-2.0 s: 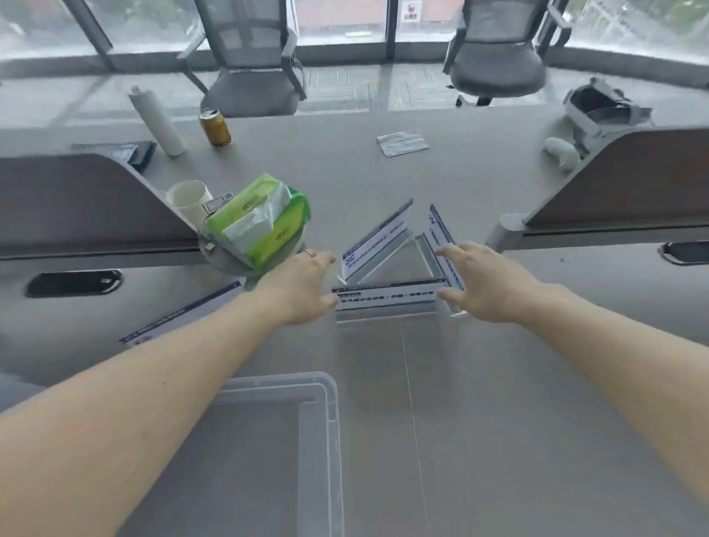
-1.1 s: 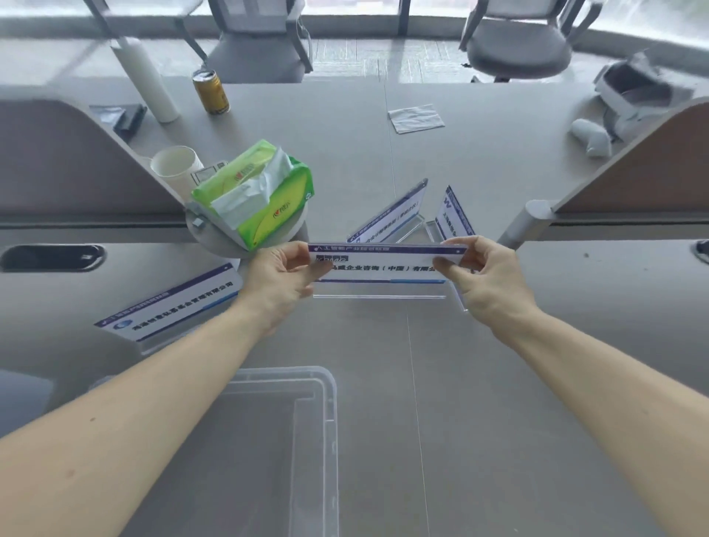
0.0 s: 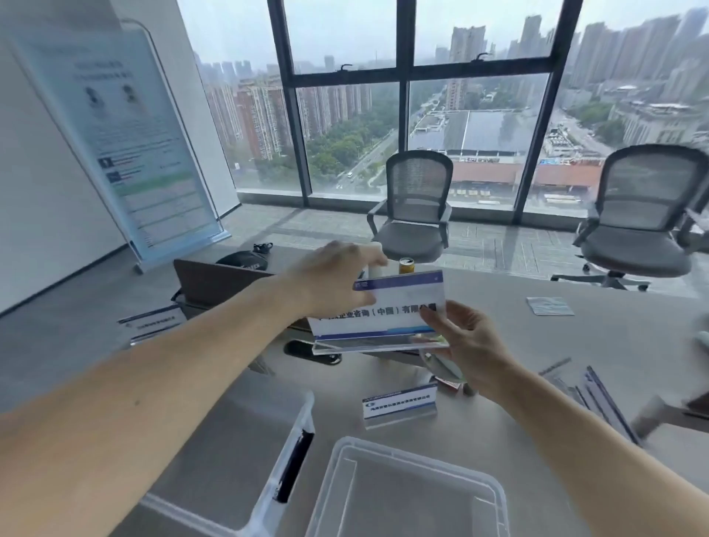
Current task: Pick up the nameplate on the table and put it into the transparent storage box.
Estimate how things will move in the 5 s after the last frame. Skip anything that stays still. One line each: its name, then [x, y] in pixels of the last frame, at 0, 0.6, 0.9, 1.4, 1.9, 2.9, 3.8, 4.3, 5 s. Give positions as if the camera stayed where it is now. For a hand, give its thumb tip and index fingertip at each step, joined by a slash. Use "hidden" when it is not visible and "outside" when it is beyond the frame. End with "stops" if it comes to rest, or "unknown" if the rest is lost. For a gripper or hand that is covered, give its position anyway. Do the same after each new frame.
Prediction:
acrylic nameplate with dark text logo: [379, 313] [186, 350] [170, 407] [188, 436] [179, 430] [165, 446] stops
left hand: [377, 297]/[383, 264] [193, 340]/[183, 346] [173, 389]/[155, 391] [187, 425]/[177, 433] [171, 419]/[166, 425] [193, 333]/[202, 313] [524, 359]/[527, 323] [565, 394]/[557, 365] [568, 437]/[561, 404]
right hand: [417, 310]/[414, 310] [248, 349]/[259, 328] [238, 416]/[239, 408] [229, 448]/[240, 456] [228, 450]/[241, 459] [262, 360]/[276, 347] outside outside [627, 432]/[658, 443]

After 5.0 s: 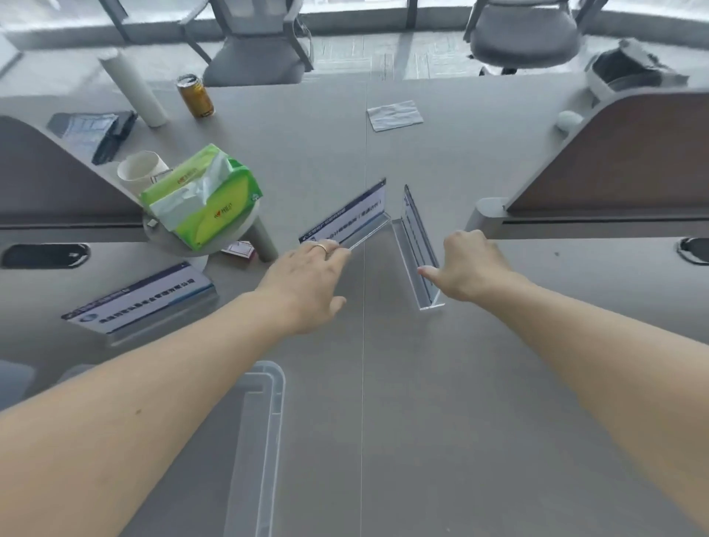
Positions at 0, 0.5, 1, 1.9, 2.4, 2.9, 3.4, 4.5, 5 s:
acrylic nameplate with W logo: [420, 247] [442, 293] [431, 296] hidden hidden outside outside outside outside
left hand: [345, 295]/[345, 250] [384, 297]/[364, 254] [393, 292]/[389, 286] unknown
right hand: [425, 266]/[455, 273] [504, 298]/[498, 279] [481, 287]/[490, 298] unknown

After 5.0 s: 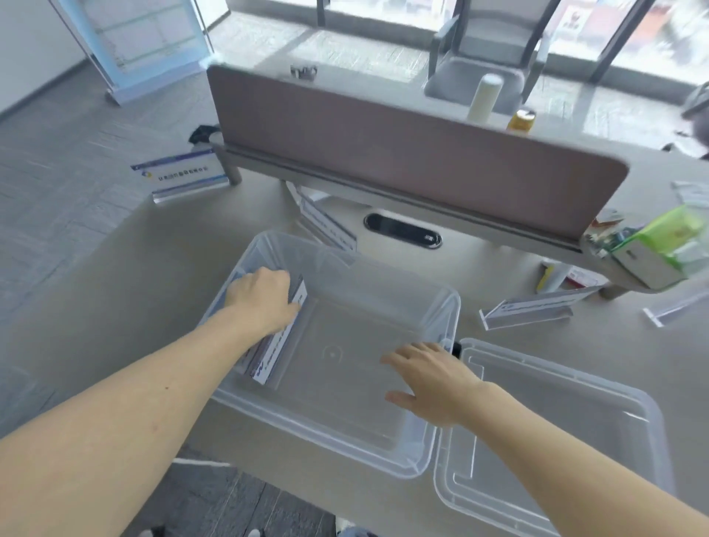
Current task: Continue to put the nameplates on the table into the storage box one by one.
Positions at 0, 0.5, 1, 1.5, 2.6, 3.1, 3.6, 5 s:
acrylic nameplate with square blue logo: [678, 304] [678, 304] [678, 304] [678, 304] [705, 312] [708, 330] outside outside
left hand: [298, 300]/[277, 293] [499, 220]/[480, 193] outside outside outside [704, 324]/outside outside outside
right hand: [385, 392]/[386, 360] outside outside outside outside outside outside outside

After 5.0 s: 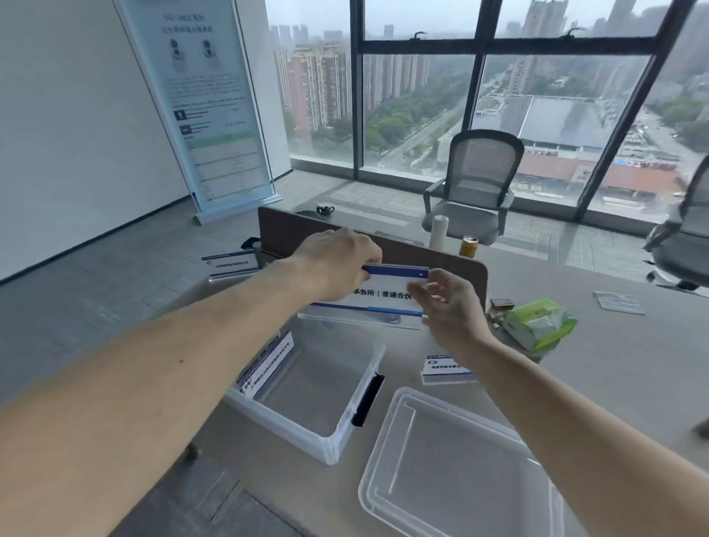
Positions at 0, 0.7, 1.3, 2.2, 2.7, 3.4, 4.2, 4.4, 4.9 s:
acrylic nameplate with square blue logo: [371, 295] [294, 307] [291, 372] [285, 374] stops
left hand: [371, 271]/[374, 271] [288, 285]/[289, 285] [290, 351]/[280, 353] [279, 359]/[271, 360] [279, 360]/[271, 359] [315, 296]/[320, 278] [433, 324]/[435, 304] [433, 339]/[431, 325] [426, 351]/[423, 354]
right hand: [407, 282]/[416, 294] [332, 313]/[335, 310] [329, 379]/[332, 380] [324, 381]/[332, 384] [325, 382]/[333, 386] [347, 327]/[359, 310] [514, 344]/[520, 331] [505, 352]/[509, 337] [476, 358]/[477, 340]

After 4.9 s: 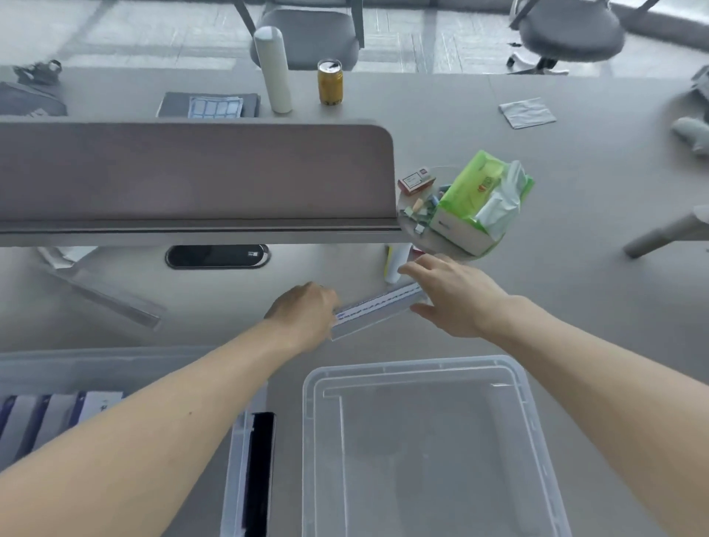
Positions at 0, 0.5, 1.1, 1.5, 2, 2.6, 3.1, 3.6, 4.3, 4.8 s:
acrylic nameplate with round blue logo: [377, 310] [371, 308] [381, 211] [344, 187] [55, 400] outside [96, 502] [126, 472] [103, 480] [105, 478]
left hand: [328, 313]/[325, 321] [321, 297]/[324, 296] [289, 178]/[294, 172] [130, 131]/[137, 103] unknown
right hand: [410, 303]/[402, 268] [420, 308]/[421, 312] [476, 188]/[467, 185] [518, 132]/[517, 135] [194, 386]/[307, 468] outside/[88, 469] [166, 520]/[181, 491] [172, 516]/[209, 506] [177, 515]/[207, 499] [177, 514]/[208, 498]

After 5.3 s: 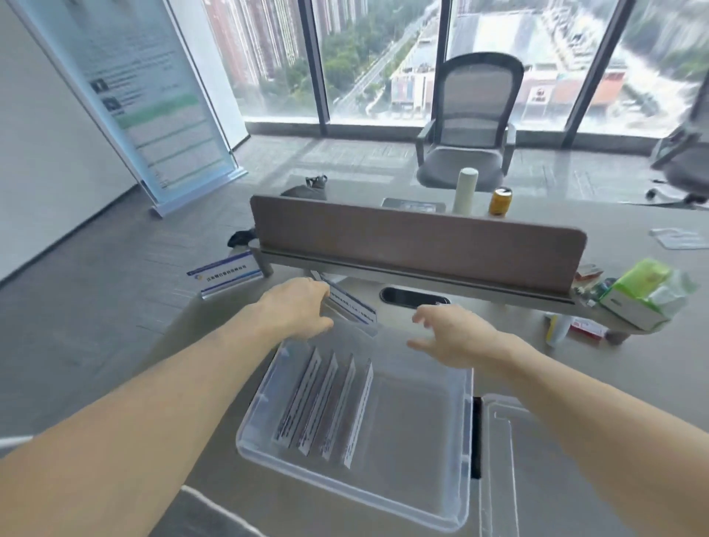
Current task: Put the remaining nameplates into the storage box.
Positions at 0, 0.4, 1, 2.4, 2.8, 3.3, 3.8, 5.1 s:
acrylic nameplate with long company name: [350, 306] [350, 306] [350, 306] [340, 235] [367, 243] [417, 339] [390, 395] [382, 417]
left hand: [334, 319]/[326, 291] [305, 274]/[307, 253] [310, 280]/[323, 268] [316, 221]/[312, 217] [344, 227]/[334, 189] [414, 316]/[406, 315] [389, 372]/[383, 384] [373, 410]/[373, 411]
right hand: [408, 340]/[414, 320] [376, 283]/[390, 273] [364, 296]/[377, 286] [378, 227]/[377, 233] [413, 228]/[421, 242] [466, 320]/[471, 323] [438, 441]/[434, 422] [436, 441]/[457, 456]

